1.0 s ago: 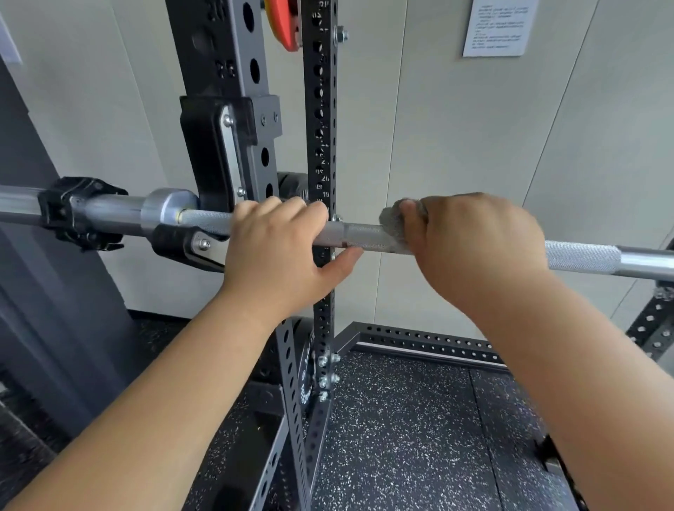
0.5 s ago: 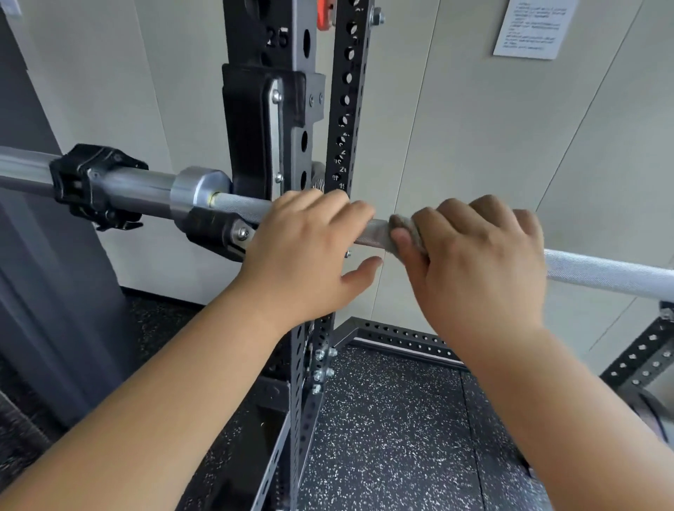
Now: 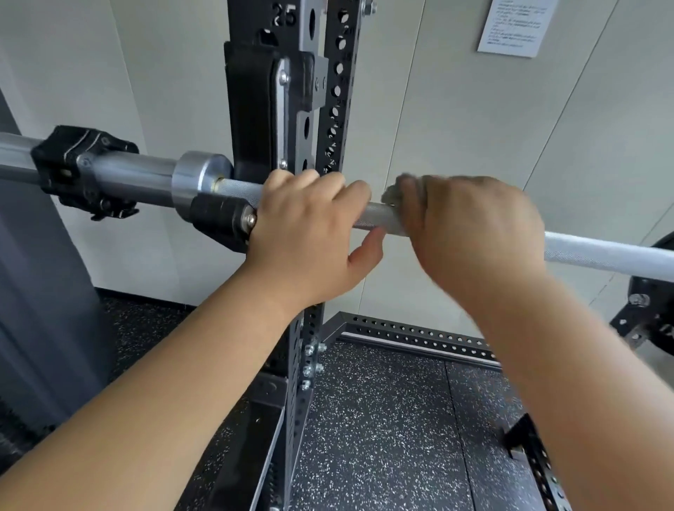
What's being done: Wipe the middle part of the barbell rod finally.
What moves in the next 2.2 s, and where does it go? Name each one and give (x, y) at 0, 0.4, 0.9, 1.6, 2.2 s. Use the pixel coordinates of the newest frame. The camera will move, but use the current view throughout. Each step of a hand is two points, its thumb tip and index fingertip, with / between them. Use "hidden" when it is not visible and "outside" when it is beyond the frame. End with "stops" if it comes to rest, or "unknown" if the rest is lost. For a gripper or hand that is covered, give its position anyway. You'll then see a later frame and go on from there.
crumpled gray-white wiping cloth: (397, 194) (392, 218) (373, 334) outside (257, 422)
left hand: (376, 224)/(347, 214) (361, 242)/(353, 206) (291, 332)/(302, 324) outside (227, 466)/(232, 469)
right hand: (415, 185)/(422, 204) (409, 233)/(407, 198) (368, 334)/(369, 320) outside/(293, 504) (259, 427)/(263, 403)

